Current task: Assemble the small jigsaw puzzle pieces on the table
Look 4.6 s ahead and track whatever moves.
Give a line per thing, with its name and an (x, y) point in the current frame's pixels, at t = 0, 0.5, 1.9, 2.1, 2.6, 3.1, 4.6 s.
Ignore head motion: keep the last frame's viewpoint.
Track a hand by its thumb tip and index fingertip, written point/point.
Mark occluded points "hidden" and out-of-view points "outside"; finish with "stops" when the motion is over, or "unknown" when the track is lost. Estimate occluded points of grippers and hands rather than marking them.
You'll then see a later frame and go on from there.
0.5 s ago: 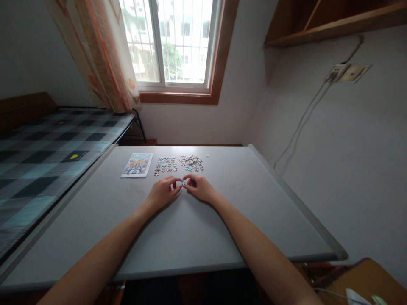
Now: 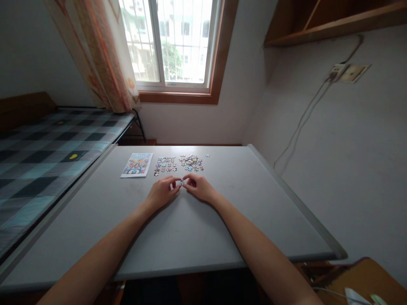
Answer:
small pale jigsaw piece: (182, 183) (182, 182) (166, 178) (166, 178) hidden hidden (162, 175)
left hand: (180, 186)/(182, 181) (180, 186)/(182, 180) (165, 180)/(166, 176) (165, 179)/(165, 173) (164, 178)/(165, 179) (162, 177)/(163, 177) (177, 187)/(181, 185)
right hand: (184, 186)/(182, 182) (184, 186)/(182, 182) (185, 186)/(181, 177) (185, 186)/(181, 176) (185, 185)/(181, 175) (185, 186)/(181, 176) (193, 176)/(191, 174)

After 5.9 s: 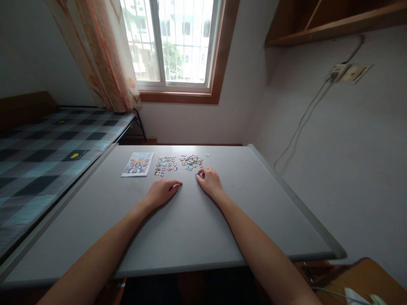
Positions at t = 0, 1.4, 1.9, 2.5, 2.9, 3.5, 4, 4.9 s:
small dark blue jigsaw piece: (198, 175) (184, 182) (183, 180) (183, 181) stops
right hand: (198, 176)/(198, 174) (185, 182)/(185, 182) (184, 184)/(183, 181) stops

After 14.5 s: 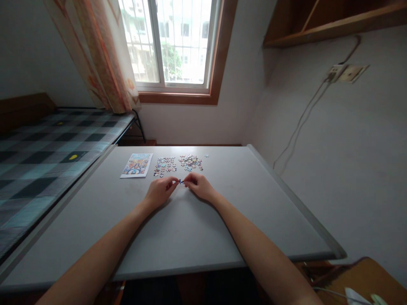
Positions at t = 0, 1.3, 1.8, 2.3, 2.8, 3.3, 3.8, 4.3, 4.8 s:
small dark blue jigsaw piece: (181, 181) (211, 166) (210, 163) (207, 159) stops
right hand: (184, 183)/(184, 184) (214, 169)/(213, 168) (202, 169)/(208, 165) (200, 166)/(206, 160) (200, 166)/(207, 159) (200, 166)/(206, 159) (202, 164)/(209, 158) (213, 164)/(211, 161) (206, 170)/(202, 168)

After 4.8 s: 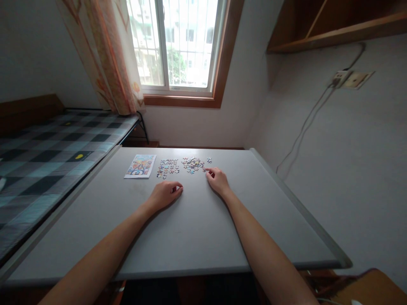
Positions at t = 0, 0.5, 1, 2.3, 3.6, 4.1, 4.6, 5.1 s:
small yellowish jigsaw piece: (205, 170) (204, 172) (203, 173) (187, 186) (185, 182) stops
right hand: (208, 173)/(205, 170) (206, 174)/(203, 171) (204, 175)/(203, 172) (187, 186)/(186, 185) stops

